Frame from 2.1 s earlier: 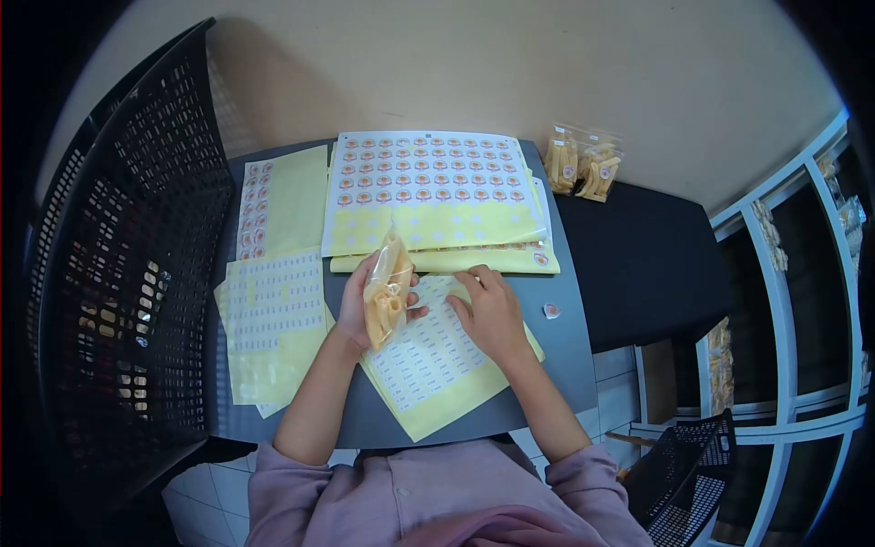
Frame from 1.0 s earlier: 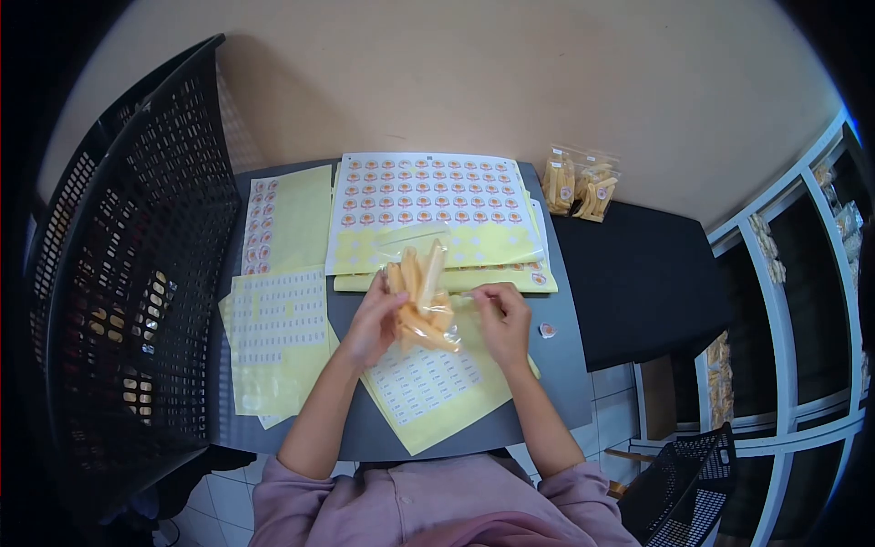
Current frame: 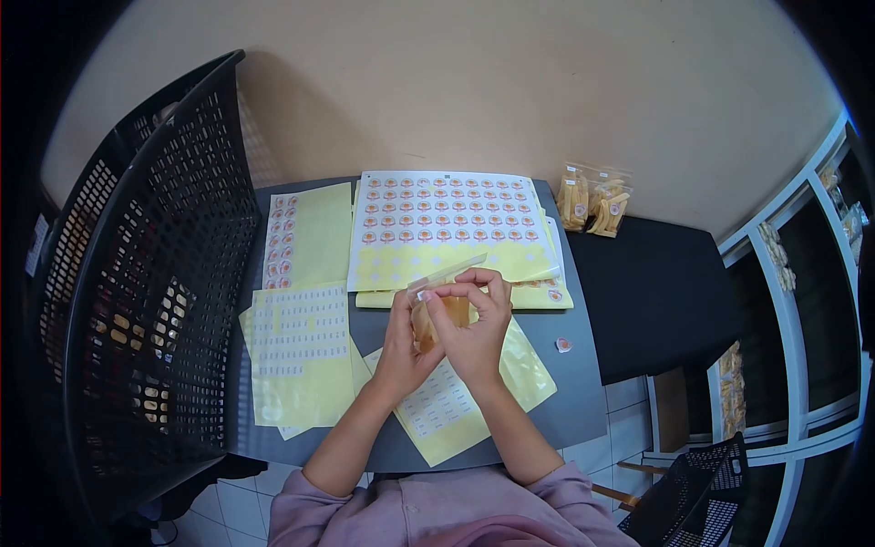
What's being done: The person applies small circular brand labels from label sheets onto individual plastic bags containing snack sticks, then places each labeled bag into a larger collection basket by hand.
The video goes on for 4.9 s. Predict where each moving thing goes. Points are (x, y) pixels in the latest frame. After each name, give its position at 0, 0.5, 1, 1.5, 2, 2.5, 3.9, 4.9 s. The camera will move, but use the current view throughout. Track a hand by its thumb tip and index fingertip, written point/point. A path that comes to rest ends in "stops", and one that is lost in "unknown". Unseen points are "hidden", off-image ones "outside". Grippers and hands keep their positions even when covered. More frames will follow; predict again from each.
clear bag of snack sticks: (440, 313) (443, 313) (409, 292) (361, 406) (340, 402) (292, 379) (311, 279) (365, 281)
yellow sheet partly filled with round stickers: (306, 239) (306, 239) (306, 239) (306, 239) (306, 230) (286, 185) (445, 244) (449, 236)
small white rectangular label: (421, 295) (425, 297) (367, 270) (407, 366) (381, 362) hidden hidden hidden
round brand sticker: hidden hidden hidden hidden hidden hidden (377, 260) (422, 237)
left hand: (450, 336)/(421, 283) (445, 340)/(421, 286) (413, 306)/(380, 271) (342, 395)/(422, 390) (318, 400)/(403, 387) (252, 371)/(331, 365) (294, 265)/(334, 271) (337, 262)/(364, 256)
right hand: (431, 298)/(441, 293) (434, 296)/(459, 288) (481, 286)/(492, 284) (340, 267)/(331, 245) (280, 282)/(279, 279) (284, 184)/(281, 183) (381, 268)/(384, 264) (425, 240)/(425, 239)

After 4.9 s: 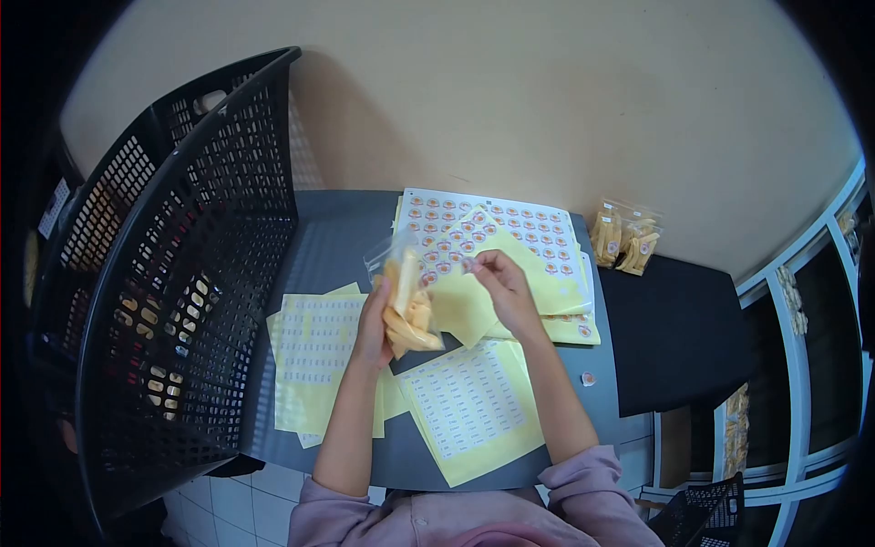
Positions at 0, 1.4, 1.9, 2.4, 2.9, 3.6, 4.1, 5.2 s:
clear bag of snack sticks: (406, 301) (452, 327) (442, 315) (426, 307) (426, 302) (432, 298) (663, 230) (616, 251)
small white rectangular label: hidden (430, 286) (413, 280) (394, 279) (397, 282) hidden hidden hidden
round brand sticker: (469, 264) (463, 327) (446, 319) (435, 317) (440, 316) (434, 313) (662, 235) (621, 262)
left hand: (380, 279)/(406, 275) (449, 331)/(436, 297) (437, 324)/(423, 291) (420, 305)/(408, 276) (423, 306)/(408, 279) (434, 328)/(402, 282) (426, 310)/(399, 270) (412, 308)/(395, 278)
right hand: (472, 267)/(472, 267) (467, 335)/(475, 321) (458, 328)/(462, 318) (449, 329)/(443, 307) (454, 329)/(445, 301) (456, 340)/(468, 270) (650, 251)/(667, 238) (638, 279)/(647, 264)

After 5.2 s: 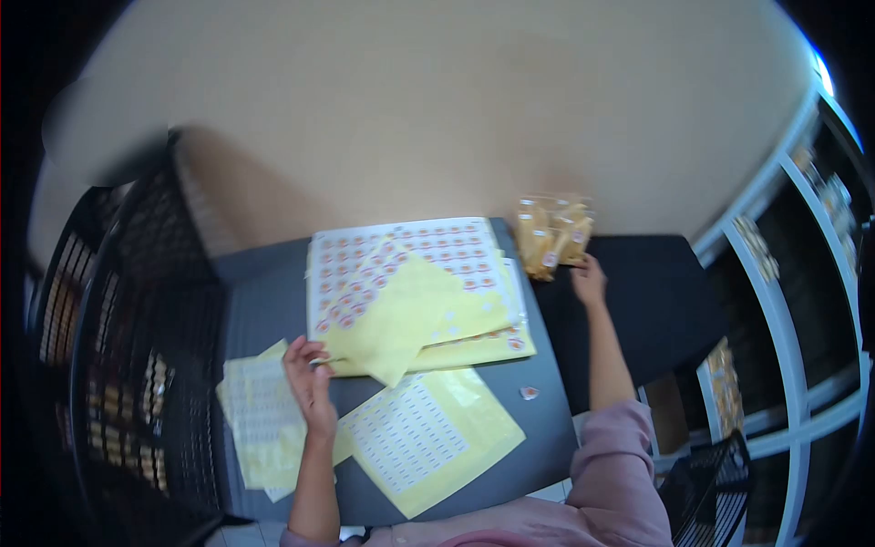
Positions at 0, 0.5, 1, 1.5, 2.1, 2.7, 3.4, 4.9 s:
clear bag of snack sticks: hidden (109, 446) (109, 446) (106, 444) hidden (355, 362) (392, 386) (393, 420)
left hand: (323, 364)/(303, 337) outside outside unknown
right hand: (575, 271)/(583, 253) (592, 125)/(576, 106) unknown

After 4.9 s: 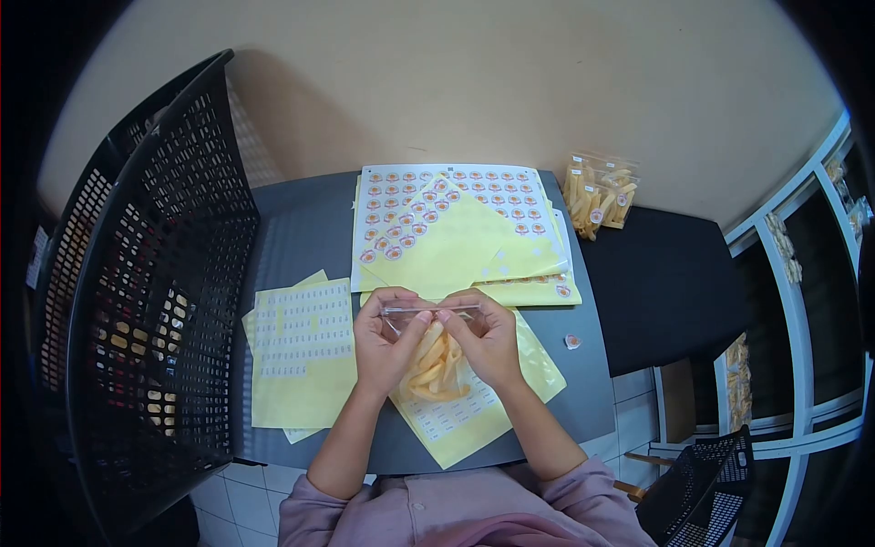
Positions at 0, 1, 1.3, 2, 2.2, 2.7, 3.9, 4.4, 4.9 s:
clear bag of snack sticks: (436, 357) (439, 364) (439, 365) (437, 360) (435, 360) (430, 347) (429, 338) (431, 343) (433, 336)
left hand: (424, 314)/(410, 295) (431, 321)/(415, 296) (433, 323)/(414, 301) (429, 320)/(414, 301) (429, 320)/(414, 296) (423, 318)/(394, 274) (411, 313)/(377, 272) (419, 318)/(384, 277) (409, 308)/(365, 258)

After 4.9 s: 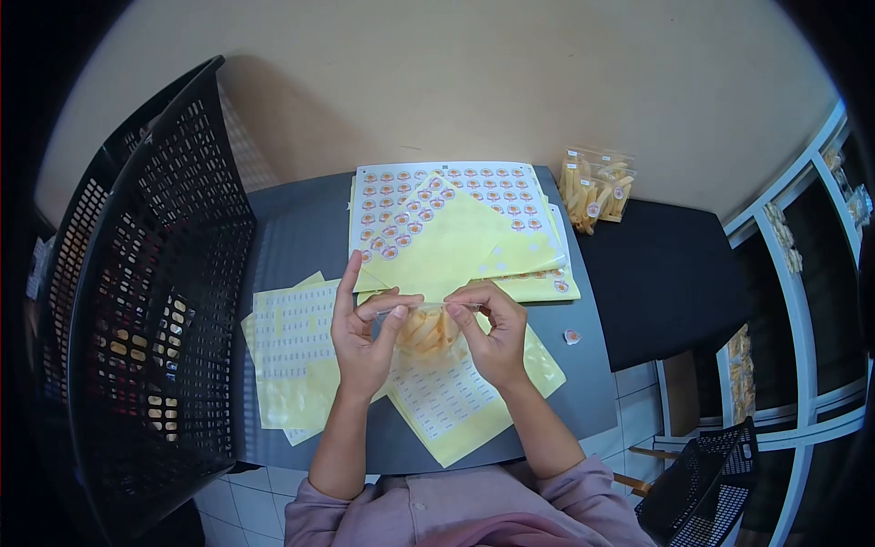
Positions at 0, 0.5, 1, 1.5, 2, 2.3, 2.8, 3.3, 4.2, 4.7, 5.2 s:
clear bag of snack sticks: (429, 334) (440, 331) (435, 333) (427, 338) (438, 330) (432, 307) (347, 296) (327, 298) (341, 297) (357, 299) (355, 299)
left hand: (404, 306)/(358, 258) (399, 304)/(357, 251) (417, 320)/(368, 265) (426, 327)/(370, 262) (417, 317)/(370, 254) (429, 334)/(422, 287) (320, 291)/(362, 257) (310, 289)/(365, 259) (323, 287)/(375, 264) (340, 290)/(391, 268) (338, 285)/(389, 269)
right hand: (450, 307)/(452, 303) (463, 300)/(465, 297) (453, 324)/(458, 311) (441, 331)/(442, 326) (453, 318)/(453, 313) (486, 291)/(479, 286) (475, 312)/(477, 287) (460, 345)/(474, 313) (463, 331)/(469, 311) (465, 329)/(471, 311) (461, 339)/(467, 313)

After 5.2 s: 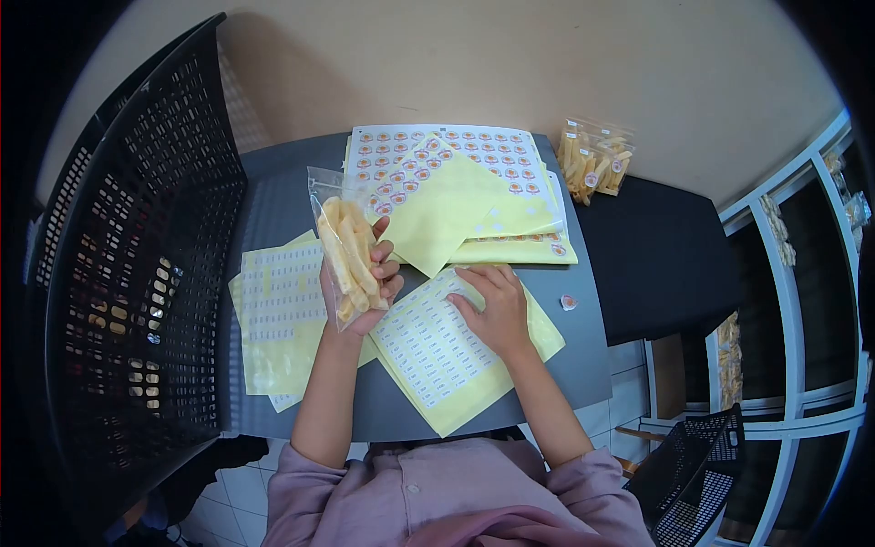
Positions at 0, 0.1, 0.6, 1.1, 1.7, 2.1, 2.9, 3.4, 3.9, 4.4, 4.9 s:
clear bag of snack sticks: (349, 252) (349, 252) (350, 252) (352, 252) (412, 233) (422, 241) (421, 241) (426, 242) (429, 251) (295, 240) (309, 234)
small white rectangular label: hidden hidden hidden (453, 274) (493, 261) (424, 227) (389, 237) (395, 233) (411, 234) hidden hidden
right hand: (456, 298)/(463, 272) (457, 296)/(462, 271) (459, 294)/(465, 274) (461, 293)/(462, 278) (495, 262)/(491, 260) (437, 231)/(439, 226) (398, 239)/(405, 237) (404, 234)/(433, 203) (427, 231)/(454, 201) (501, 186)/(518, 162) (393, 207)/(387, 199)

